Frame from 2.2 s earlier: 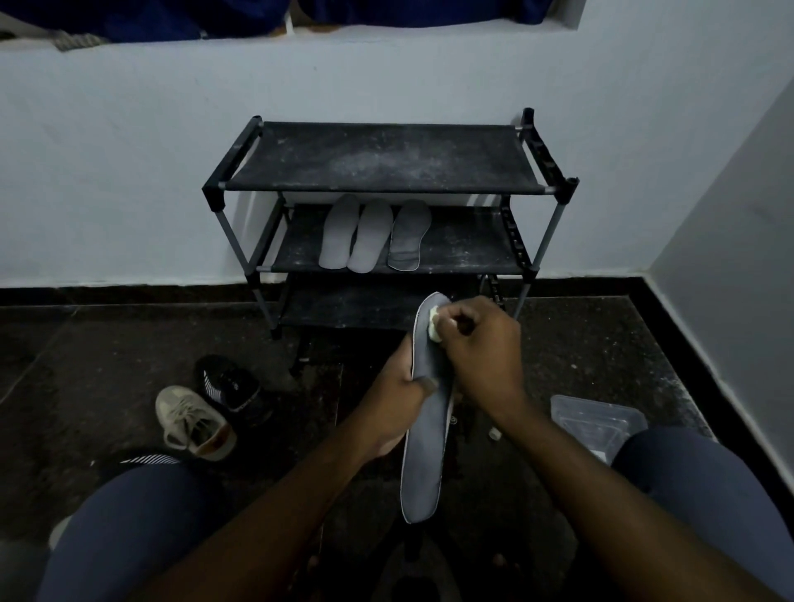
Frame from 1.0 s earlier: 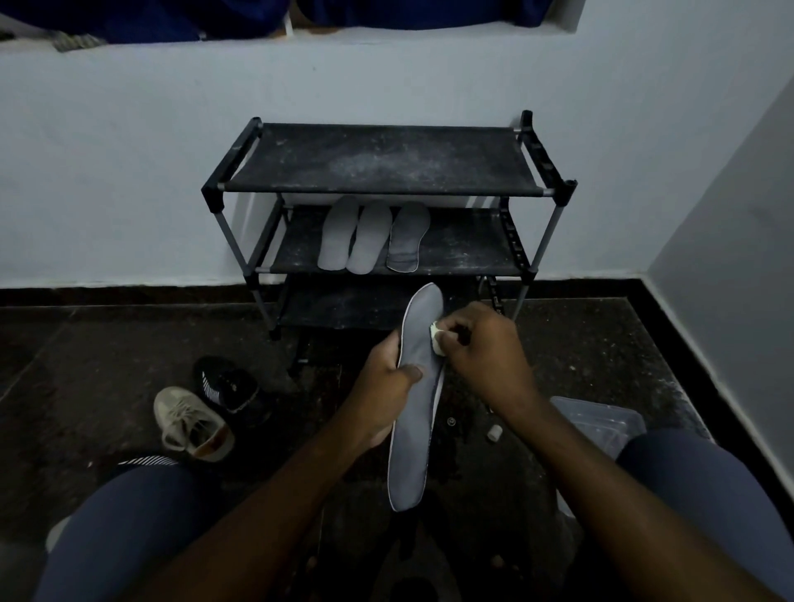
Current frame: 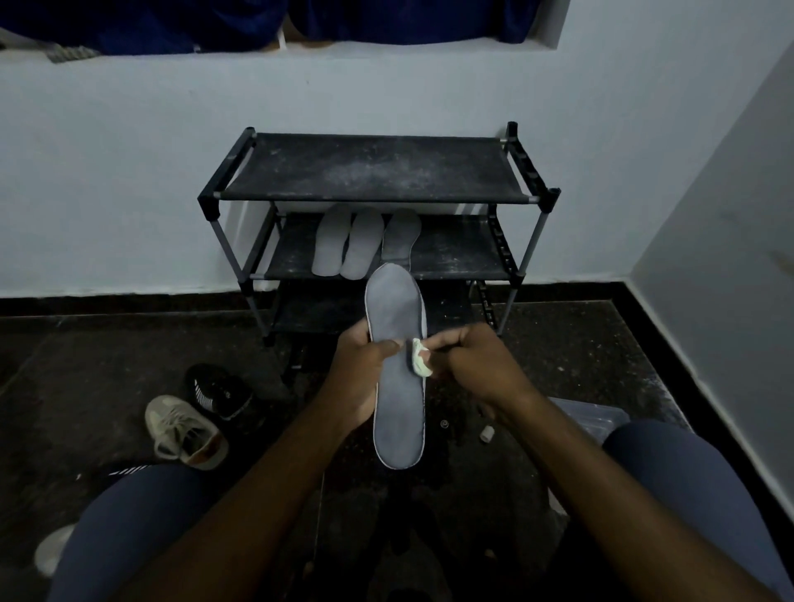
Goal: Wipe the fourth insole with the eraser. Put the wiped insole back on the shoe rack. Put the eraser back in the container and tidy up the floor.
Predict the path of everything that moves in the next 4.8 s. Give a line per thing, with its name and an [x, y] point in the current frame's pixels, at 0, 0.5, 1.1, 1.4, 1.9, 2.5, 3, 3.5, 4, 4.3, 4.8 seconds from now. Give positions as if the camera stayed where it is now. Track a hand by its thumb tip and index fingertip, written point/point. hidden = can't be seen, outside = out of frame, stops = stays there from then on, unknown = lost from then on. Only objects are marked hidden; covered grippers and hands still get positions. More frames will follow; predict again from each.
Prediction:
gray insole with white edge: [398, 367] [419, 351] [443, 285] [441, 268] [437, 252] stops
small pale eraser: [421, 359] [441, 342] [457, 277] [454, 261] [447, 248] [445, 242] [463, 277] [530, 350] [577, 424] [582, 460] [570, 475]
left hand: [402, 346]/[408, 319] [400, 348]/[399, 340] [422, 281]/[424, 281] [427, 264]/[426, 263] [430, 249]/[421, 245] [423, 236]/[419, 234] [462, 267]/[460, 265] [526, 346]/[529, 339] [570, 423]/[579, 417] [575, 459]/[580, 455] [552, 466]/[559, 471]
right hand: [432, 357]/[420, 350] [453, 342]/[442, 339] [467, 277]/[466, 282] [462, 257]/[460, 257] [450, 242]/[454, 246] [446, 240]/[447, 240] [468, 277]/[467, 274] [534, 353]/[532, 345] [585, 429]/[586, 428] [586, 467]/[588, 466] [576, 494]/[581, 493]

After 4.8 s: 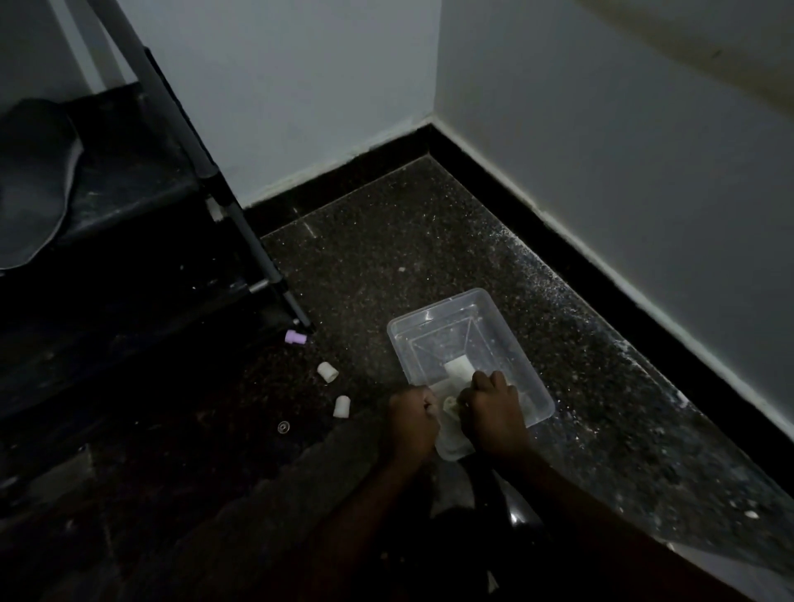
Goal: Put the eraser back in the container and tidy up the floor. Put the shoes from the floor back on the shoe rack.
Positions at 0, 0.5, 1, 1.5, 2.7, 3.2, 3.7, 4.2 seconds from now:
left hand: [425, 414]/[435, 417] [418, 419]/[426, 416] [374, 392]/[362, 366] [288, 400]/[260, 358] outside outside outside outside
right hand: [465, 424]/[468, 420] [461, 428]/[461, 422] [398, 381]/[405, 349] [303, 383]/[313, 331] outside outside outside outside

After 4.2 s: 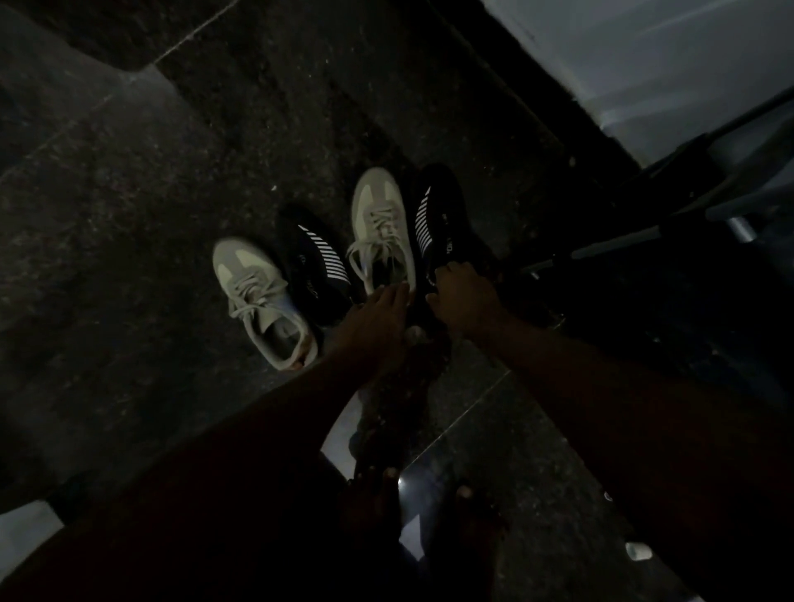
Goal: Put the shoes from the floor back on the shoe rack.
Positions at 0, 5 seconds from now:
black sneaker with white stripes: [440, 226] [435, 393]
left hand: [417, 327]/[401, 282] [454, 481]/[442, 468]

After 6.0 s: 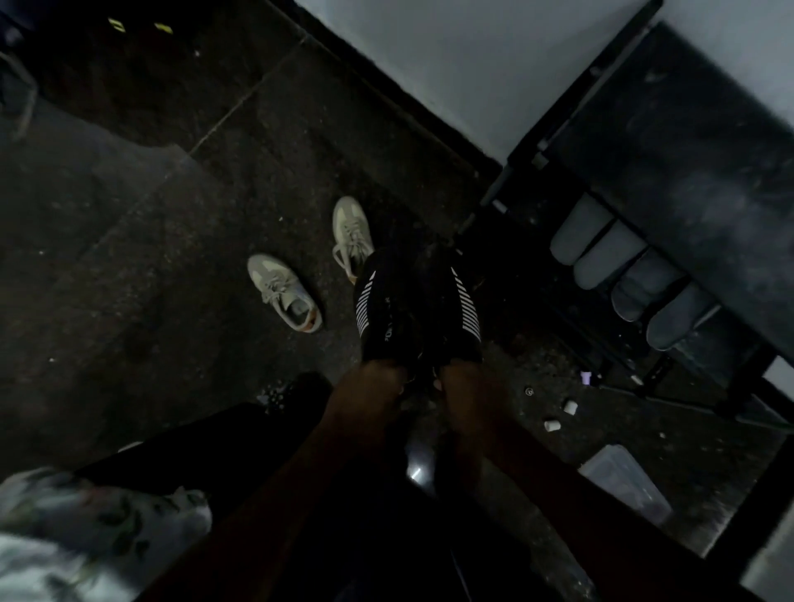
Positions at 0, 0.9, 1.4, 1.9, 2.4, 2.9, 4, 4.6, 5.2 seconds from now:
black sneaker with white stripes: [425, 310] [781, 38] outside outside outside outside outside hidden hidden
black sneaker with white stripes: [494, 315] outside outside outside outside outside outside hidden hidden

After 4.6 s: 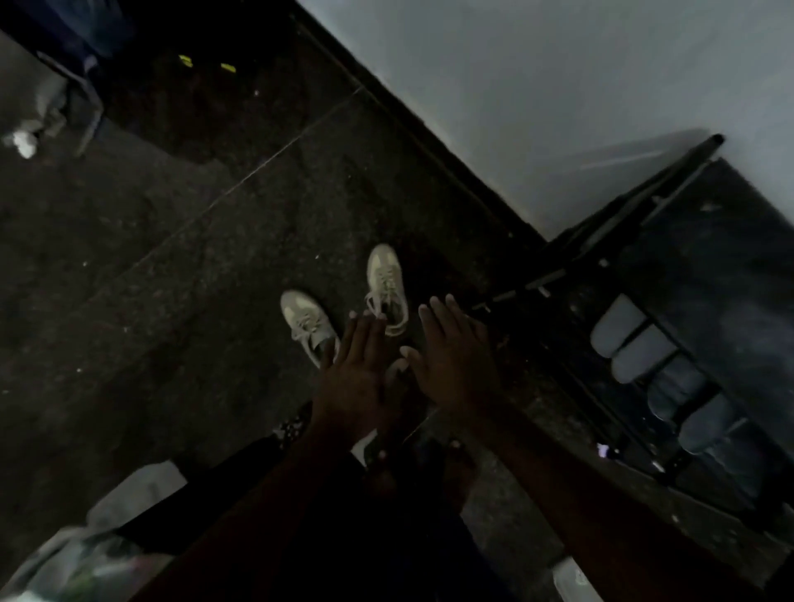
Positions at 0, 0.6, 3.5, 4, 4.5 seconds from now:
beige lace-up sneaker: [387, 289] [387, 289] [384, 335] [390, 342] [373, 340]
beige lace-up sneaker: [310, 328] [310, 328] [420, 330] [421, 332] [422, 336]
left hand: [393, 362]/[373, 321] [358, 369]/[338, 348] [402, 381]/[398, 380] [406, 387]/[401, 388] [404, 400]/[398, 392]
right hand: [407, 351]/[426, 314] [377, 347]/[384, 322] [424, 374]/[425, 373] unknown

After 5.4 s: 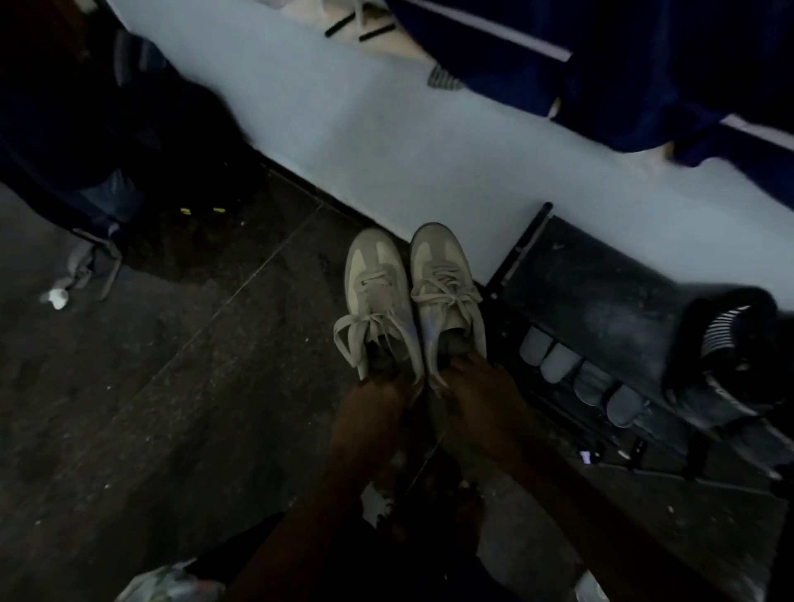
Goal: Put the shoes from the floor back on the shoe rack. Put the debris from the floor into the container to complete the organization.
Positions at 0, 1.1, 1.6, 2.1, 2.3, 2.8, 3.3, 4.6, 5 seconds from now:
beige lace-up sneaker: [381, 308] [631, 283] [630, 282] [625, 284] [618, 289] [618, 289] [618, 289] hidden hidden
beige lace-up sneaker: [447, 303] [689, 312] [680, 310] [680, 311] [672, 316] [672, 316] [672, 316] hidden hidden
small white cap: hidden hidden hidden hidden hidden hidden [634, 536] [567, 511] [570, 507]
small white cap: hidden hidden hidden hidden hidden hidden [645, 518] [581, 487] [595, 497]
left hand: [418, 390]/[422, 372] [632, 341]/[634, 337] [622, 352]/[617, 347] [604, 355]/[621, 325] [633, 385]/[653, 339] [648, 464]/[673, 425] [618, 515]/[639, 482] [568, 511]/[566, 497] [568, 512]/[570, 499]
right hand: [445, 413]/[450, 395] [631, 370]/[645, 380] [635, 361]/[633, 368] [636, 383]/[653, 348] [641, 408]/[672, 370] [652, 487]/[691, 461] [655, 555]/[683, 539] [581, 487]/[582, 487] [593, 495]/[593, 498]

